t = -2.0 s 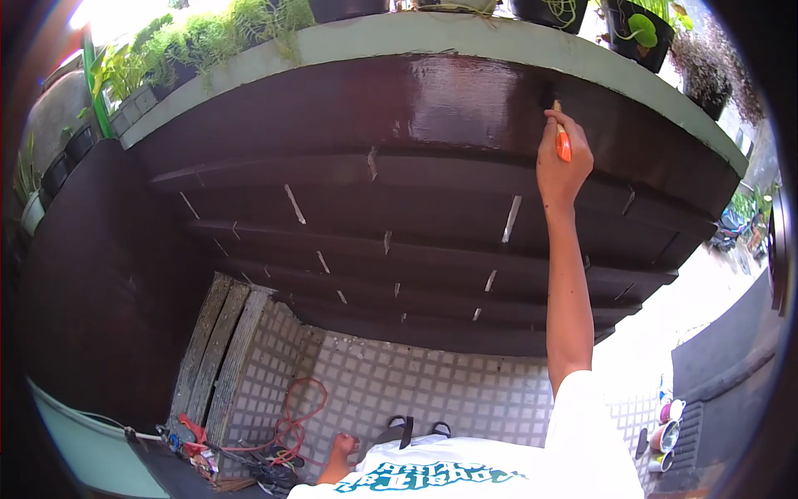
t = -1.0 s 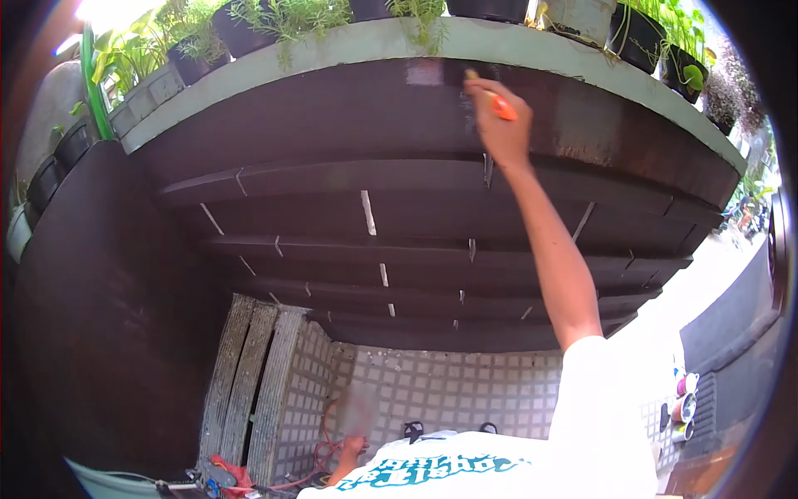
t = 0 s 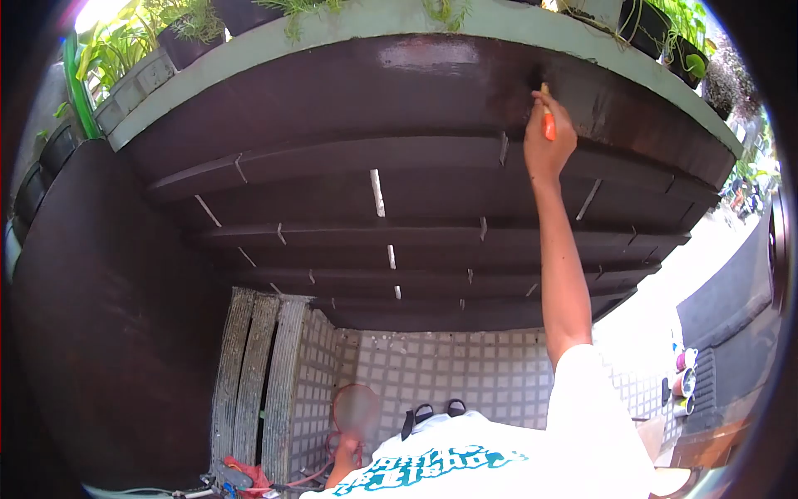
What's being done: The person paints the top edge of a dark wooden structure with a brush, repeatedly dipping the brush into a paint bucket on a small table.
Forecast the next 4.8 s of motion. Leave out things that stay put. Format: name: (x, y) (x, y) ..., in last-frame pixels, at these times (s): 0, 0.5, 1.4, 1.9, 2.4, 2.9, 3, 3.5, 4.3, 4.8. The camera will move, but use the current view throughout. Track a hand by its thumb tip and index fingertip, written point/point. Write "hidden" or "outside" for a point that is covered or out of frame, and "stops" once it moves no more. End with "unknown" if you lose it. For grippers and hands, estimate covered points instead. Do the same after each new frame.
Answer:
orange-handled paintbrush: (546, 102) (452, 108) (478, 132) (499, 126) (555, 109) (476, 128) (526, 134) (543, 122) (493, 67) (433, 59)
left hand: (358, 435)/(361, 435) (378, 431)/(379, 430) (375, 424)/(378, 425) (354, 424)/(357, 426) (348, 416)/(352, 417) (359, 410)/(363, 411) (361, 409)/(364, 411) (363, 405)/(366, 407) (346, 422)/(349, 425) (338, 428)/(342, 430)
right hand: (541, 101)/(537, 94) (450, 113)/(444, 106) (475, 135)/(470, 128) (492, 131)/(490, 121) (550, 111)/(546, 104) (475, 132)/(470, 126) (527, 133)/(521, 128) (536, 129)/(531, 118) (487, 74)/(480, 68) (430, 58)/(421, 58)

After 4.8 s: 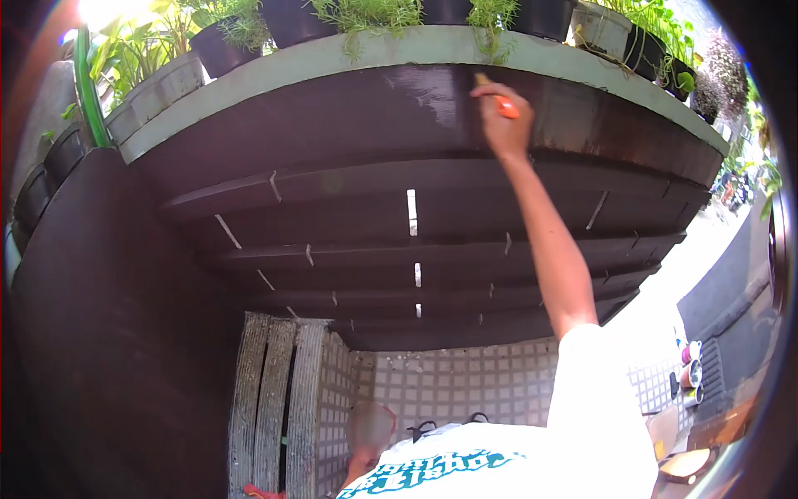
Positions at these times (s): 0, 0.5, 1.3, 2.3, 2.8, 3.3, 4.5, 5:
orange-handled paintbrush: (490, 91) (565, 334) (612, 489) outside (631, 476) (625, 469) (621, 488) (624, 492)
left hand: (372, 447)/(375, 449) (377, 434)/(378, 438) (531, 425)/(527, 427) (590, 426)/(586, 428) (542, 447)/(538, 449) (521, 466)/(519, 469) (547, 453)/(543, 455) (512, 473)/(507, 475)
right hand: (488, 90)/(480, 90) (570, 332)/(570, 325) (624, 493)/(613, 487) outside (632, 476)/(633, 475) (624, 469)/(627, 467) (626, 498)/(620, 492) outside/(623, 496)

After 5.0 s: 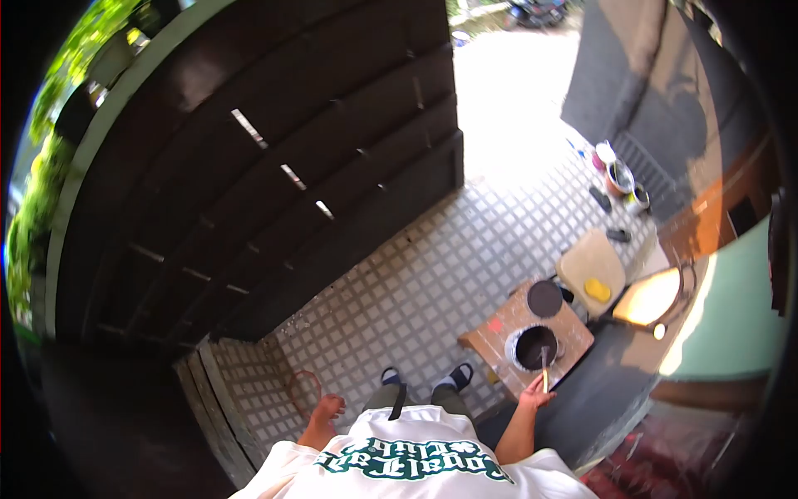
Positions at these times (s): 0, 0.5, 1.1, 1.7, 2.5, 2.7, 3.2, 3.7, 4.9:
orange-handled paintbrush: (545, 374) (445, 277) (190, 269) (131, 251) (91, 267) (97, 248) (91, 274) (95, 254) (83, 217)
left hand: (343, 399)/(345, 402) (315, 417)/(319, 417) (307, 447)/(313, 446) (276, 432)/(281, 430) (232, 425)/(236, 423) (225, 425)/(230, 422) (223, 421)/(228, 419) (222, 414)/(226, 411) (235, 414)/(239, 412)
right hand: (557, 393)/(548, 378) (466, 288)/(452, 278) (199, 273)/(190, 269) (131, 250)/(132, 241) (91, 270)/(91, 266) (97, 250)/(96, 245) (91, 275)/(91, 272) (95, 256)/(94, 252) (80, 219)/(83, 215)

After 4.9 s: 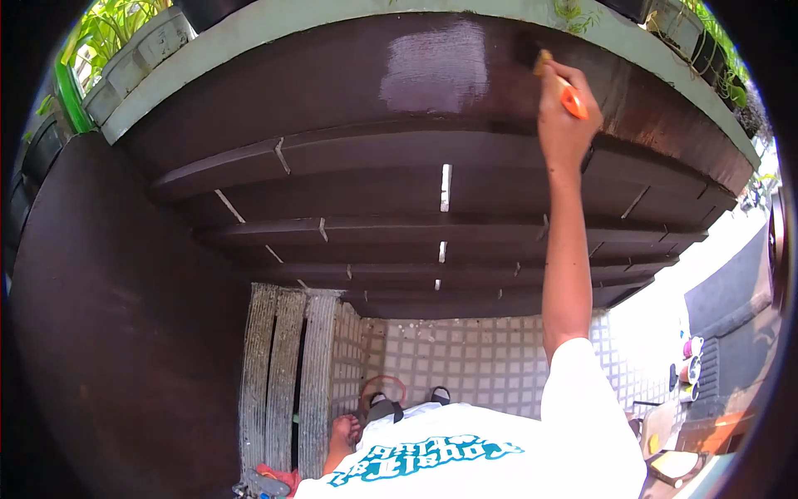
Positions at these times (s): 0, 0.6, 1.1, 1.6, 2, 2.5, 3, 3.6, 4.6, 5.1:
orange-handled paintbrush: (552, 75) (343, 52) (361, 51) (288, 72) (261, 89) (381, 72) (237, 129) (316, 116) (262, 149) (432, 136)
left hand: (350, 417)/(354, 415) (326, 410)/(331, 408) (304, 399)/(309, 398) (309, 408)/(315, 407) (294, 406)/(299, 406) stops
right hand: (549, 71)/(549, 70) (335, 50)/(340, 48) (351, 49)/(362, 39) (276, 66)/(289, 68) (254, 96)/(260, 77) (371, 62)/(381, 67) (237, 130)/(241, 125) (309, 115)/(318, 108) (258, 152)/(262, 151) (419, 134)/(425, 129)

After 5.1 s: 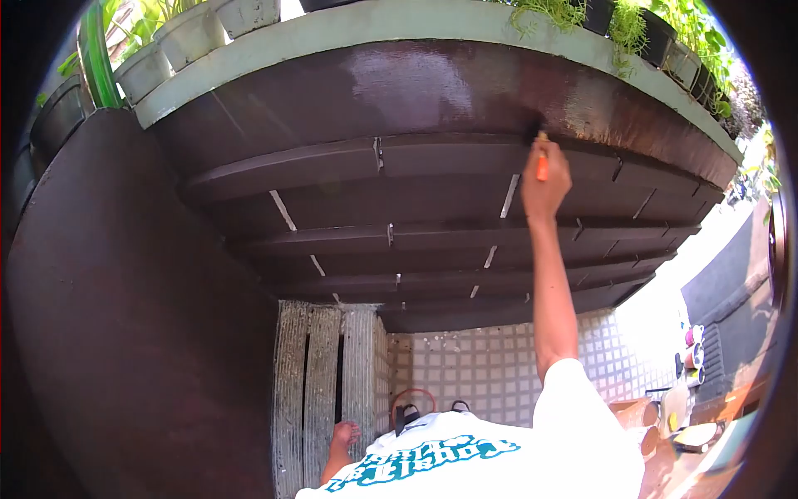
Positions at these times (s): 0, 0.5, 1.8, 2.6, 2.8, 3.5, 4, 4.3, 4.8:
orange-handled paintbrush: (542, 148) (513, 141) (627, 161) (622, 150) (555, 123) (545, 86) (290, 83) (386, 73) (254, 121)
left hand: (352, 423)/(356, 422) (361, 425)/(365, 424) (403, 409)/(407, 410) (391, 417)/(397, 417) (388, 419)/(392, 419) (362, 420)/(366, 420) (351, 426)/(356, 425) (342, 419)/(347, 420) (338, 423)/(343, 423)
right hand: (534, 146)/(535, 143) (513, 145)/(510, 141) (625, 162)/(626, 159) (619, 149)/(619, 148) (549, 122)/(551, 121) (538, 78)/(541, 82) (284, 87)/(288, 83) (380, 64)/(389, 70) (252, 121)/(258, 119)

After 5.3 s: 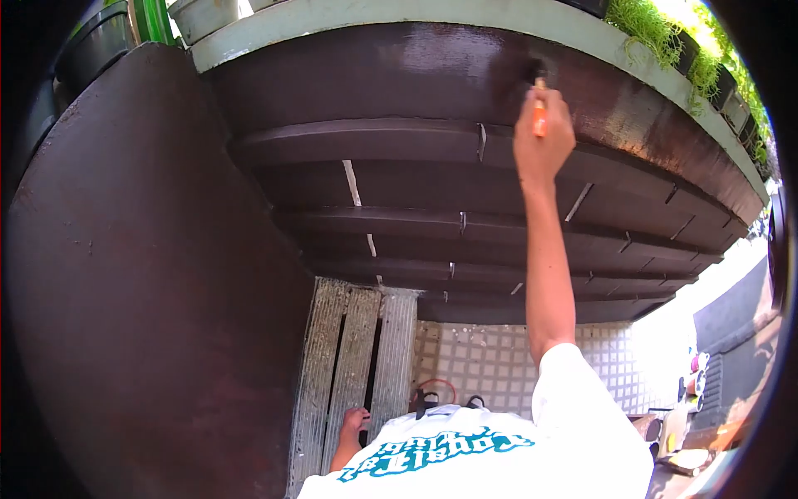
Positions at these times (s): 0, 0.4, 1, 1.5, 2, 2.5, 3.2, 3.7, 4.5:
orange-handled paintbrush: (540, 96) (436, 100) (459, 112) (541, 140) (422, 125) (594, 151) (632, 131) (606, 139) (687, 191)
left hand: (364, 410)/(367, 410) (371, 407)/(374, 407) (369, 403)/(372, 404) (364, 404)/(368, 405) (365, 408)/(369, 408) (366, 400)/(370, 400) (367, 409)/(370, 412) (399, 393)/(402, 395) (438, 397)/(442, 396)
right hand: (534, 94)/(536, 94) (430, 101)/(431, 98) (452, 115)/(456, 102) (534, 135)/(535, 138) (417, 127)/(420, 127) (589, 149)/(588, 147) (629, 129)/(630, 128) (601, 141)/(601, 139) (685, 191)/(686, 191)

